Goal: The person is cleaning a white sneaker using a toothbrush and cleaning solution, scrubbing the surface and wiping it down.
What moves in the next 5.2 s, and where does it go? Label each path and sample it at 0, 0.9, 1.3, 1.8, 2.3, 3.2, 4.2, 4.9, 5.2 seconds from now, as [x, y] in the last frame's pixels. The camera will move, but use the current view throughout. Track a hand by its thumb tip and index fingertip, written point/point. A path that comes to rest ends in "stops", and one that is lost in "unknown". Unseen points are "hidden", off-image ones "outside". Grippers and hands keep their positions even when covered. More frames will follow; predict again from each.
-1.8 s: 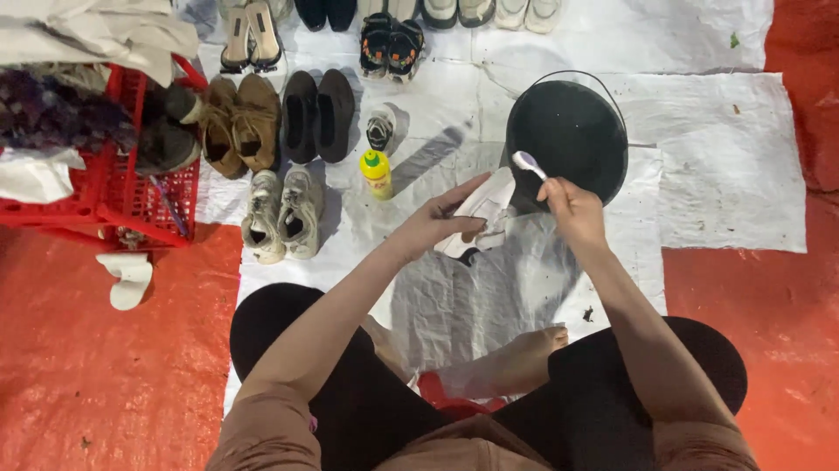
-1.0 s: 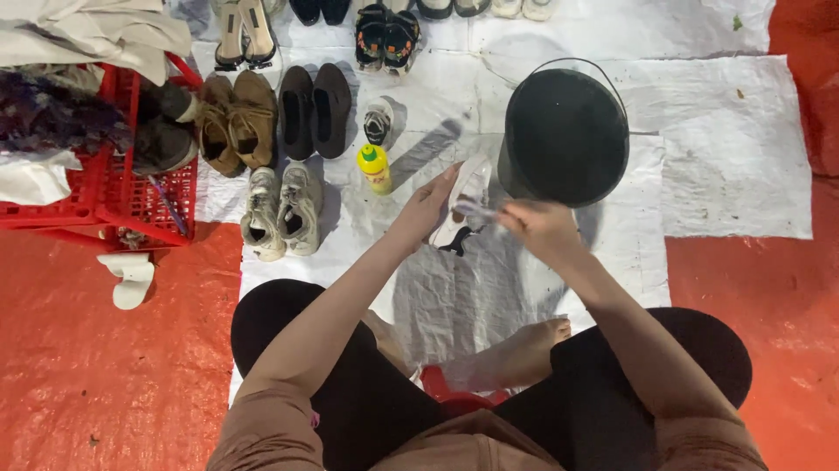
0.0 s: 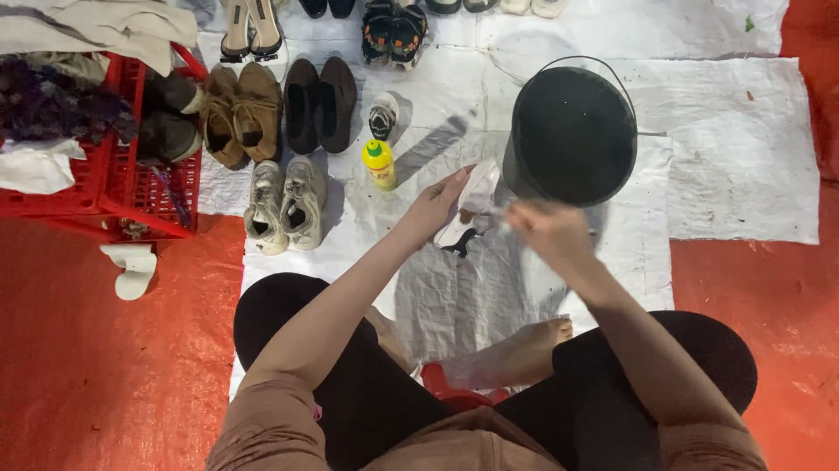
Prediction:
small white sneaker: [471, 208] [472, 210] [466, 209] [446, 187] [437, 182] [460, 197] [473, 205] stops
white and purple toothbrush: [496, 215] [505, 200] [497, 210] [560, 145] [569, 145] [476, 225] [513, 177] [502, 192] [510, 187]
left hand: [466, 167]/[476, 171] [463, 162]/[469, 173] [479, 182]/[459, 171] [422, 157]/[437, 167] [436, 157]/[422, 158] [440, 160]/[445, 161] [460, 165]/[465, 178] [464, 173]/[472, 178] [461, 172]/[472, 174]
right hand: [509, 212]/[517, 220] [512, 208]/[523, 206] [509, 212]/[518, 213] [569, 161]/[569, 155] [583, 155]/[586, 159] [500, 224]/[503, 216] [518, 188]/[526, 186] [506, 196]/[518, 201] [515, 192]/[528, 194]

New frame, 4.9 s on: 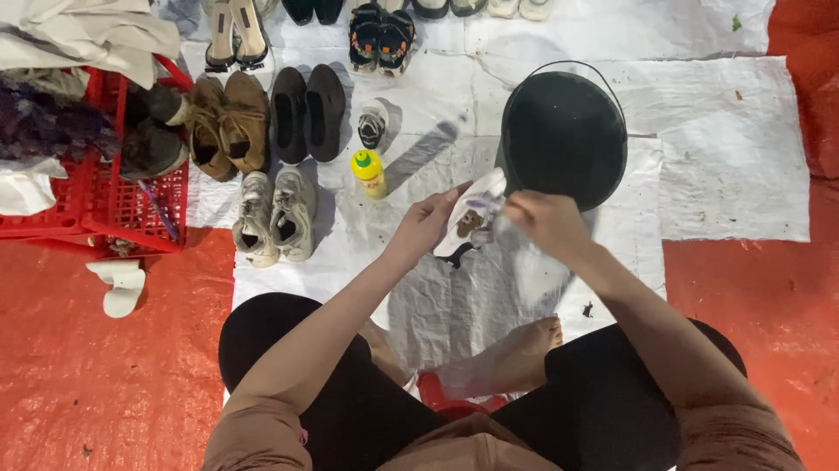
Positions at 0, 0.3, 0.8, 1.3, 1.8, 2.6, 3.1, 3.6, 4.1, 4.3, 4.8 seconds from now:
small white sneaker: [472, 218] [468, 219] [465, 221] [461, 220] [467, 217] [468, 217] [464, 208] [455, 211] [445, 214] [441, 209] [452, 211]
white and purple toothbrush: [497, 204] [505, 199] [486, 206] [504, 200] [532, 166] [525, 177] [529, 175] [503, 203] [501, 193] [473, 235] [502, 199]
left hand: [457, 187]/[466, 191] [455, 187]/[466, 187] [458, 195]/[458, 189] [448, 188]/[451, 191] [446, 188]/[450, 197] [471, 209]/[464, 187] [459, 196]/[458, 181] [442, 177]/[469, 210] [442, 179]/[465, 203] [439, 177]/[460, 199] [441, 180]/[464, 195]
right hand: [501, 209]/[513, 212] [509, 205]/[523, 205] [499, 210]/[509, 212] [511, 202]/[523, 201] [541, 175]/[542, 188] [534, 181]/[543, 190] [540, 174]/[551, 204] [512, 205]/[515, 216] [511, 205]/[515, 215] [489, 232]/[496, 234] [508, 212]/[509, 215]

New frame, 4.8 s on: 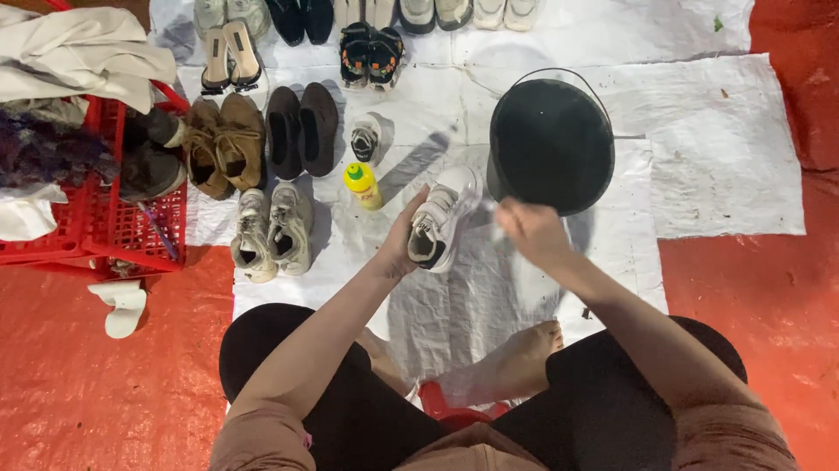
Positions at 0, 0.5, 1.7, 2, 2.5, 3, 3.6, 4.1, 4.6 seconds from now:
small white sneaker: [442, 218] [450, 209] [423, 198] [413, 193] [416, 182] [427, 192] [457, 210] [448, 204] [463, 215]
white and purple toothbrush: [490, 205] [481, 220] [478, 226] [508, 181] [532, 187] [589, 147] [478, 218] [467, 244] [508, 177]
left hand: [429, 189]/[453, 202] [450, 199]/[438, 179] [407, 172]/[439, 175] [386, 168]/[417, 172] [388, 162]/[413, 158] [394, 167]/[416, 170] [453, 177]/[428, 164] [441, 176]/[426, 156] [439, 185]/[446, 168]
right hand: [497, 217]/[499, 220] [499, 221]/[505, 233] [483, 223]/[498, 245] [520, 199]/[521, 201] [546, 189]/[547, 198] [592, 183]/[597, 190] [498, 230]/[504, 223] [487, 246]/[487, 243] [518, 193]/[521, 191]

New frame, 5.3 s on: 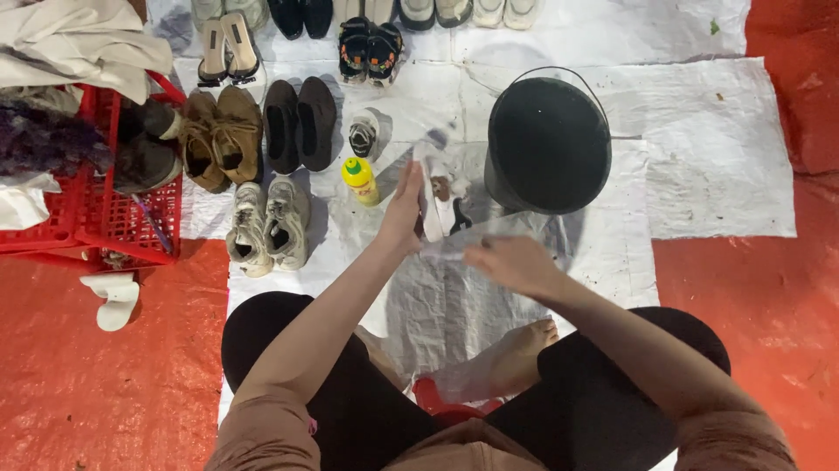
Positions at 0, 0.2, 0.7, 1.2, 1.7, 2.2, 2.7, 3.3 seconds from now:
small white sneaker: [440, 195] [440, 197] [459, 220] [459, 221] [454, 227] [458, 224] [437, 219] [418, 197]
white and purple toothbrush: [452, 256] [456, 231] [482, 208] [503, 171] [494, 190] [495, 180] [491, 183] [461, 234]
left hand: [424, 160]/[417, 155] [419, 168]/[413, 169] [431, 178]/[454, 173] [435, 180]/[453, 179] [449, 185]/[455, 188] [445, 182]/[463, 183] [414, 166]/[455, 179] [386, 161]/[439, 166]
right hand: [472, 254]/[469, 249] [477, 240]/[473, 234] [491, 212]/[494, 208] [515, 189]/[519, 191] [503, 204]/[510, 206] [513, 186]/[514, 200] [497, 197]/[506, 210] [476, 237]/[484, 242]

